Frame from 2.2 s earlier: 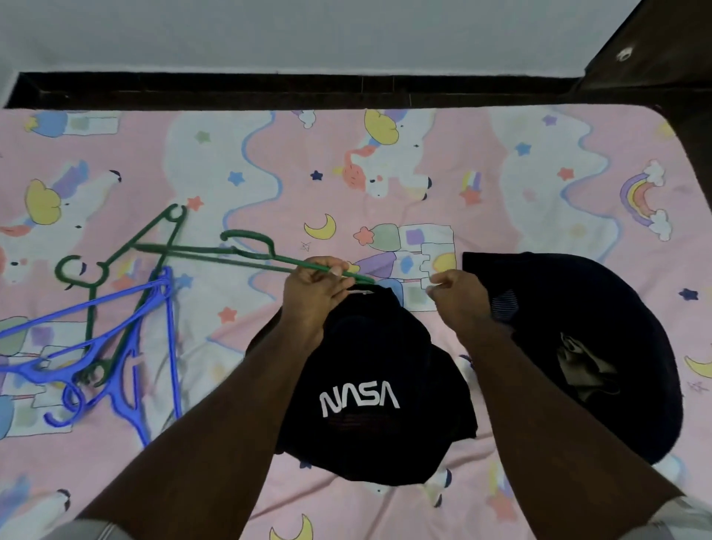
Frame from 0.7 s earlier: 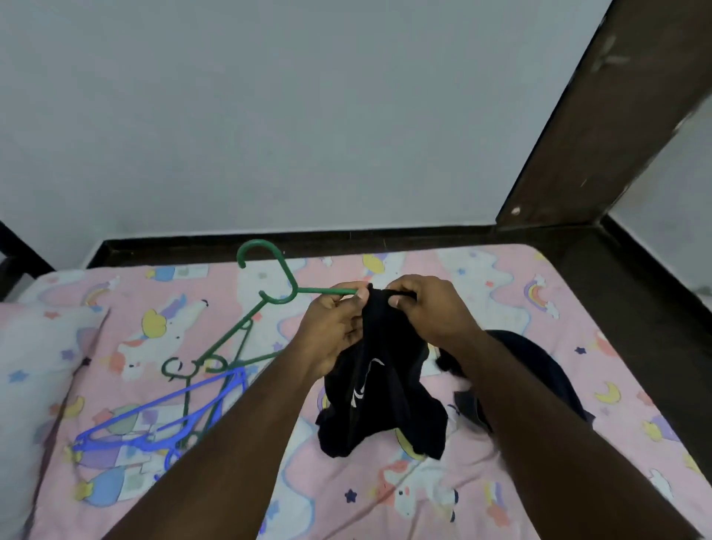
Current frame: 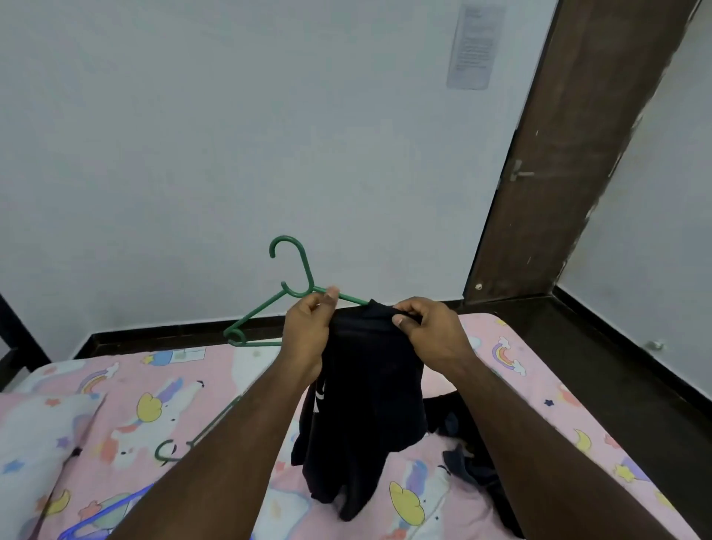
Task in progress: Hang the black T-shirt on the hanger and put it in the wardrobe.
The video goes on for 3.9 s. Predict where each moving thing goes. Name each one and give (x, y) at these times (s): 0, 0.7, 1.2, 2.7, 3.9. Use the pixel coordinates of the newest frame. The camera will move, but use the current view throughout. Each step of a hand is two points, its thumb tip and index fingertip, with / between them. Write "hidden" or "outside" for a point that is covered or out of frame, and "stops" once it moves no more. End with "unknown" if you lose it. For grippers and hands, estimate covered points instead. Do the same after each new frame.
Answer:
green plastic hanger: (298, 296) (317, 308) (331, 317) (360, 301) (357, 247)
black NASA T-shirt: (362, 401) (362, 414) (371, 417) (344, 401) (331, 370)
left hand: (334, 283)/(345, 297) (345, 302)/(355, 316) (356, 312)/(373, 320) (276, 313)/(275, 299) (288, 254)/(294, 253)
right hand: (397, 315)/(392, 313) (372, 322)/(374, 320) (359, 334)/(354, 303) (387, 308)/(376, 294) (388, 277)/(388, 268)

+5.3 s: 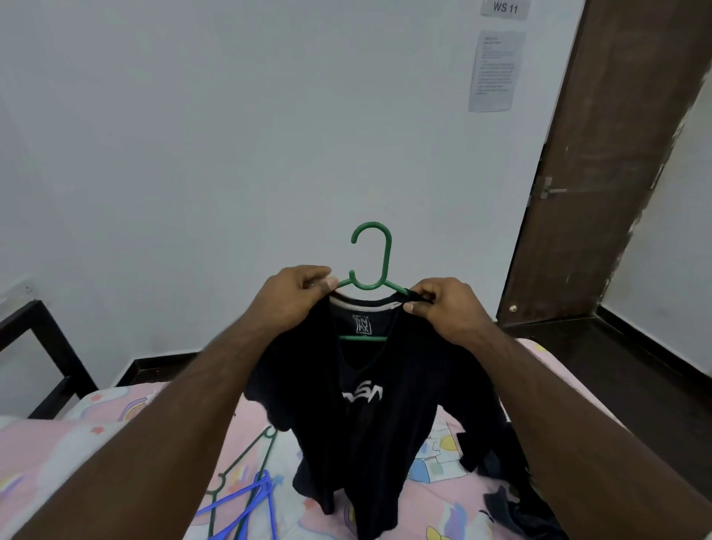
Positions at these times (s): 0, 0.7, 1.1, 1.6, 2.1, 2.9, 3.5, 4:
green plastic hanger: (367, 288) (363, 269) (359, 257) (379, 259) (374, 256) (346, 274) (330, 284) (300, 270)
black NASA T-shirt: (367, 414) (366, 405) (368, 391) (379, 391) (365, 390) (328, 413) (334, 424) (335, 420)
left hand: (335, 276)/(335, 278) (304, 275)/(310, 278) (304, 272)/(310, 274) (260, 321)/(261, 308) (276, 287)/(280, 272) (273, 291)/(280, 286) (294, 275)/(295, 292) (238, 295)/(246, 300)
right hand: (405, 305)/(407, 304) (406, 293)/(408, 284) (415, 269)/(415, 270) (429, 271)/(431, 272) (424, 272)/(426, 274) (397, 293)/(389, 283) (379, 293)/(371, 292) (390, 287)/(382, 279)

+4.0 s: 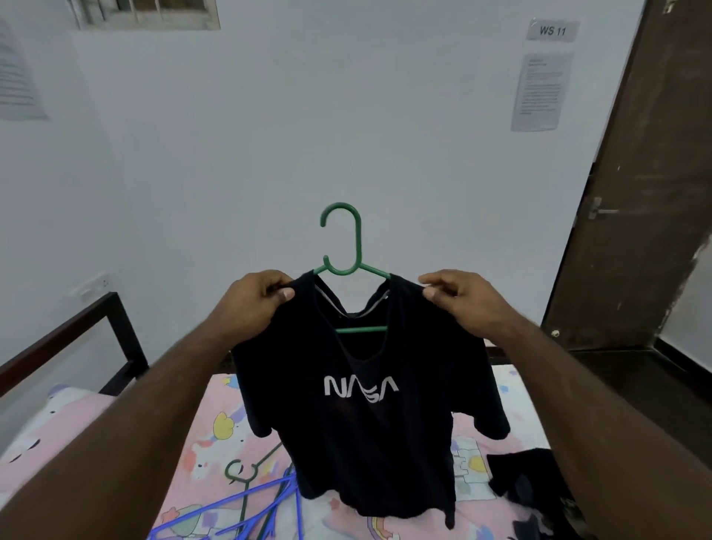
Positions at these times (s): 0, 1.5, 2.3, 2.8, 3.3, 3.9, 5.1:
green plastic hanger: (343, 273) (309, 205) hidden hidden hidden hidden hidden
black NASA T-shirt: (367, 410) (375, 389) outside hidden hidden hidden hidden
left hand: (289, 291)/(296, 296) (159, 300)/(165, 277) unknown
right hand: (424, 292)/(417, 285) (420, 232)/(398, 219) (237, 370)/(179, 344) unknown

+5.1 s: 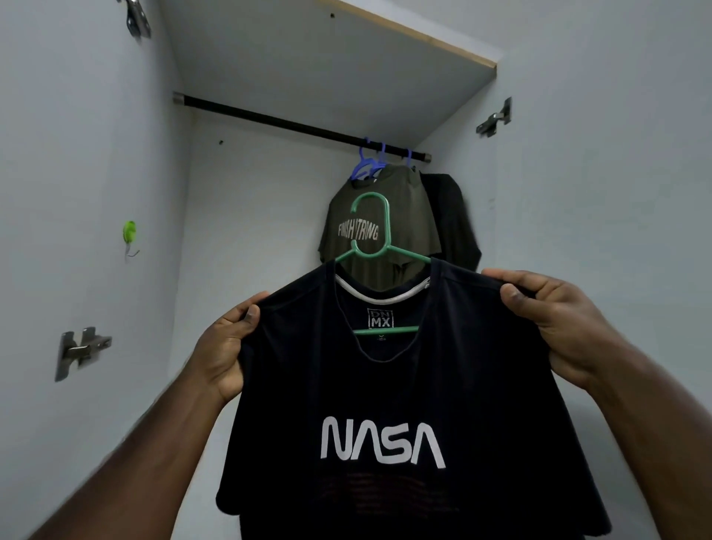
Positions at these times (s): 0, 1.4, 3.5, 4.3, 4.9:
green plastic hanger: (370, 256) (340, 202) (351, 170) stops
black NASA T-shirt: (389, 457) (316, 289) (334, 263) (334, 271) (357, 279)
left hand: (261, 308)/(271, 295) (269, 237)/(270, 232) (335, 231)/(347, 230) (362, 255)/(371, 253) (367, 269)/(350, 247)
right hand: (503, 291)/(483, 276) (386, 218)/(382, 213) (378, 173)/(387, 174) (425, 202)/(424, 191) (392, 268)/(397, 235)

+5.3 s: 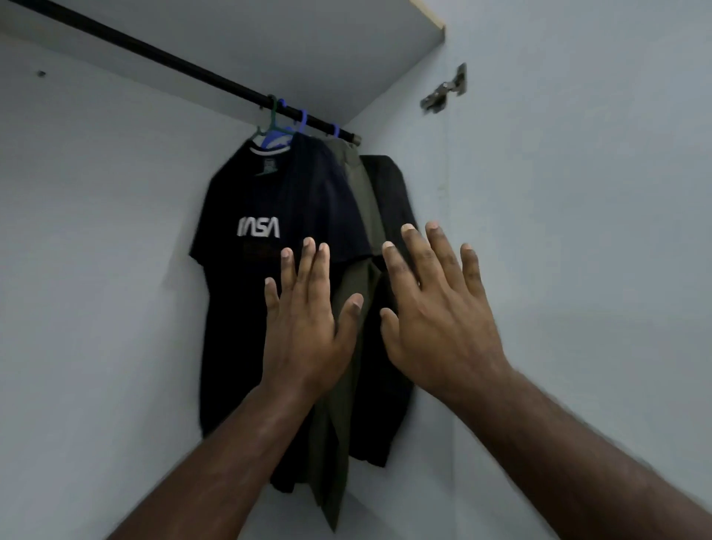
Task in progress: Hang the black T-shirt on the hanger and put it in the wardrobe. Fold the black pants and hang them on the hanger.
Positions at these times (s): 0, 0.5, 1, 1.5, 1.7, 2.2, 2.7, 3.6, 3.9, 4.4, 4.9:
left hand: (354, 295)/(319, 245) outside unknown
right hand: (389, 314)/(397, 248) outside unknown

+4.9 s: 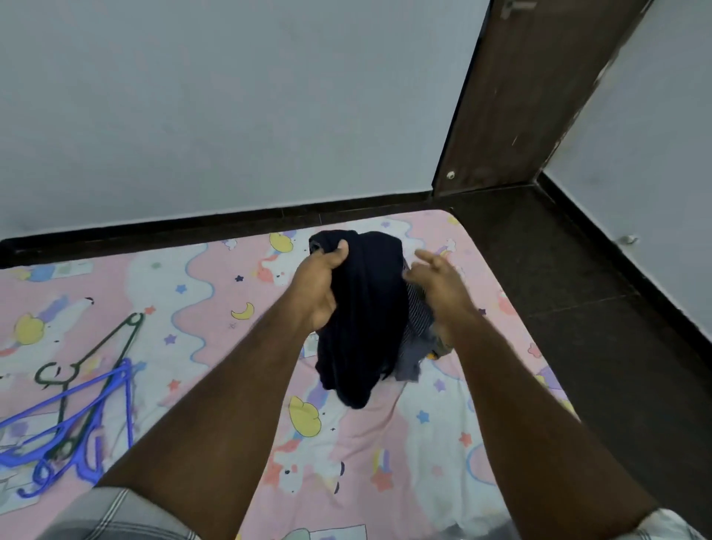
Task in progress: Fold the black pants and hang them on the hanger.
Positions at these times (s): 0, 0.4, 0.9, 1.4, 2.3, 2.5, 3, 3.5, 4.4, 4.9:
black pants: (362, 312) (316, 346) (366, 320) (383, 316) (342, 333) (330, 327) (336, 336) (318, 332) (173, 358) (76, 345)
gray striped garment: (416, 334) (366, 377) (413, 333) (422, 325) (436, 302) (419, 321) (412, 337) (408, 345) (369, 355) (369, 355)
left hand: (351, 244)/(358, 243) (335, 276)/(335, 269) (353, 257)/(329, 265) (377, 295)/(358, 289) (316, 294)/(317, 281) (320, 296)/(319, 286) (310, 289)/(309, 285) (282, 291)/(282, 284) (135, 265)/(151, 248) (15, 297)/(30, 275)
right hand: (400, 273)/(407, 255) (347, 309)/(350, 296) (407, 275)/(398, 275) (416, 270)/(409, 270) (498, 266)/(490, 262) (441, 291)/(446, 295) (419, 300)/(414, 296) (425, 309)/(426, 307) (187, 279)/(190, 284) (117, 259)/(119, 251)

